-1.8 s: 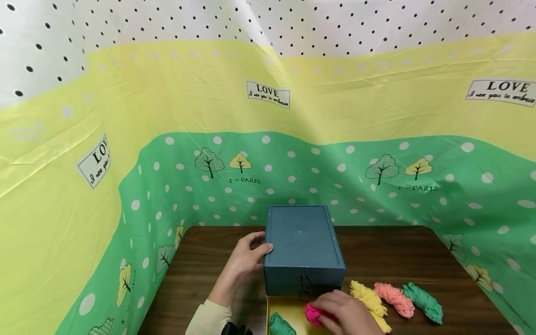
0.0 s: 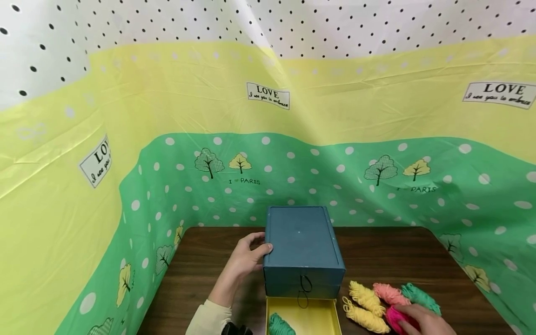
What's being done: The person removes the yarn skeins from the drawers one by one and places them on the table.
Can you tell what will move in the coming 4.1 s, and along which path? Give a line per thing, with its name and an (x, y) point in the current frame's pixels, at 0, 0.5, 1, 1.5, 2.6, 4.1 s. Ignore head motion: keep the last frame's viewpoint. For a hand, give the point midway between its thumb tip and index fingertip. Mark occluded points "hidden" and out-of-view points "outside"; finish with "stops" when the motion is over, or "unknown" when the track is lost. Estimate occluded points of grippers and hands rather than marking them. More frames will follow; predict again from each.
right hand: (403, 319) (400, 319) (387, 309) (369, 309) (323, 320) outside

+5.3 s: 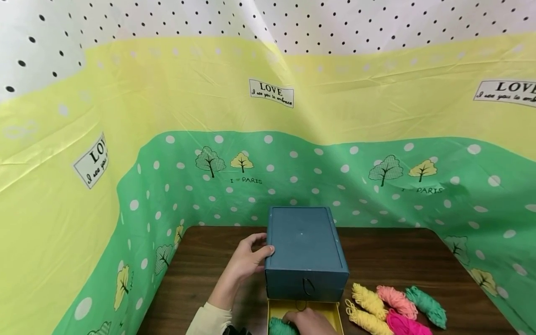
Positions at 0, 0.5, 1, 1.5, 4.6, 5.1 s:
green yarn skein: (282, 328) (284, 328) (290, 329) (308, 327) hidden (443, 331)
right hand: outside (290, 334) (301, 334) (318, 331) unknown

